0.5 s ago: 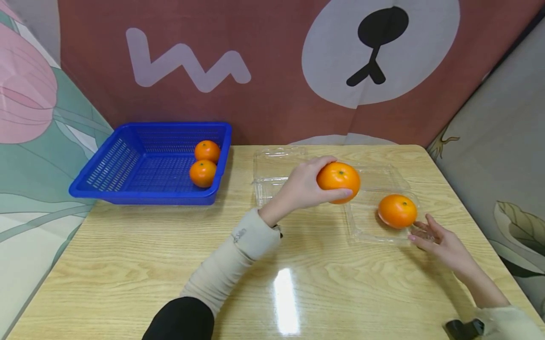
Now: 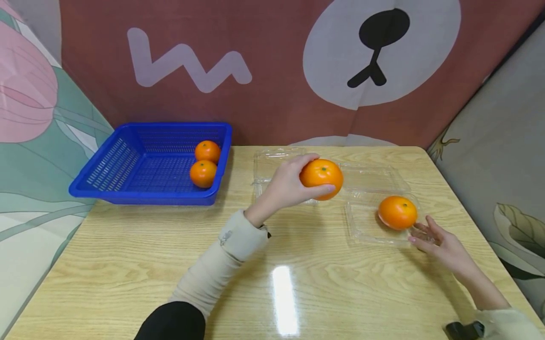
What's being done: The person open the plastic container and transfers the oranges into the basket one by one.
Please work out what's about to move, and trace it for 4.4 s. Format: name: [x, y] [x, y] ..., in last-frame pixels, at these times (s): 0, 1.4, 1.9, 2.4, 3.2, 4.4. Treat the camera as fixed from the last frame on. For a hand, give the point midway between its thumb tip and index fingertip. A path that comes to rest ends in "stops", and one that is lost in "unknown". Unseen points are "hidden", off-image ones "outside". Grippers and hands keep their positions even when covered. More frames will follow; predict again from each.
orange: [322, 178] [273, 170] [257, 165] [243, 161] [214, 155] [176, 151]
left hand: [329, 172] [278, 164] [261, 157] [247, 153] [216, 147] [176, 143]

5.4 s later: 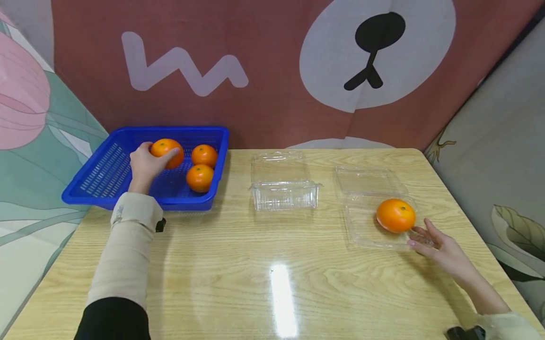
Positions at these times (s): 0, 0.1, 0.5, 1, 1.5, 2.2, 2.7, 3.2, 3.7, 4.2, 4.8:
orange: [167, 154] [167, 154] [168, 156] [170, 164] [173, 171] stops
left hand: [165, 146] [166, 146] [165, 148] [168, 159] [173, 165] [173, 166] [170, 165] [168, 159] [173, 150] [186, 143] [202, 139]

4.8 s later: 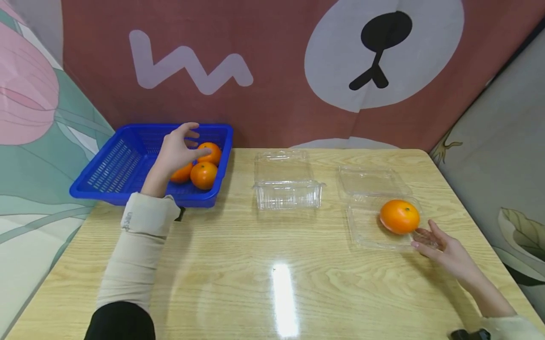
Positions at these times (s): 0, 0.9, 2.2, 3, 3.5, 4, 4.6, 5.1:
left hand: [207, 138] [241, 134] [298, 142] [346, 163] [373, 186] [391, 200] [400, 207] [402, 214]

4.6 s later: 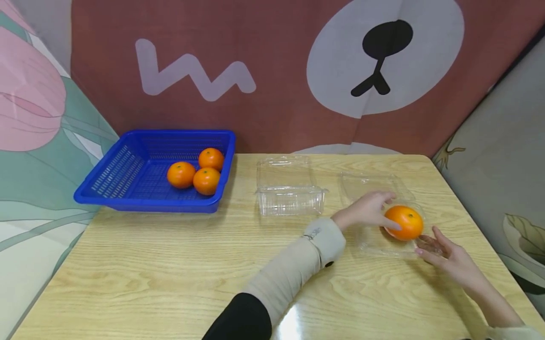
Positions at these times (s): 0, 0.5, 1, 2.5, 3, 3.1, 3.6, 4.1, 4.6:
orange: [403, 222] [404, 224] [408, 226] [413, 224] [412, 218] [411, 216] [406, 212] [397, 207] [391, 204]
left hand: [403, 213] [405, 220] [409, 224] [418, 223] [418, 218] [416, 216] [411, 212] [402, 205] [398, 202]

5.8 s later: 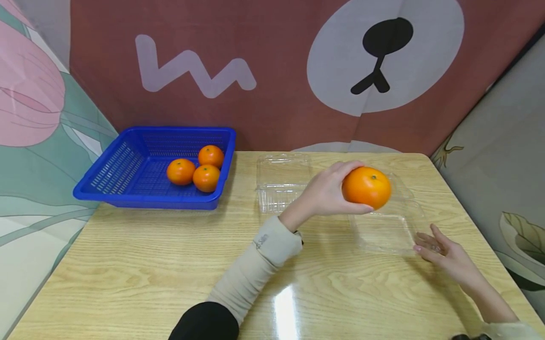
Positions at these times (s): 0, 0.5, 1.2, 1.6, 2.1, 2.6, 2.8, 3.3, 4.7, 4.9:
orange: [367, 188] [350, 180] [325, 173] [311, 169] [293, 166] [270, 161] [262, 160] [241, 157] [172, 155] [165, 156]
left hand: [371, 187] [355, 179] [330, 171] [315, 168] [297, 165] [272, 160] [265, 159] [241, 156] [173, 153] [164, 155]

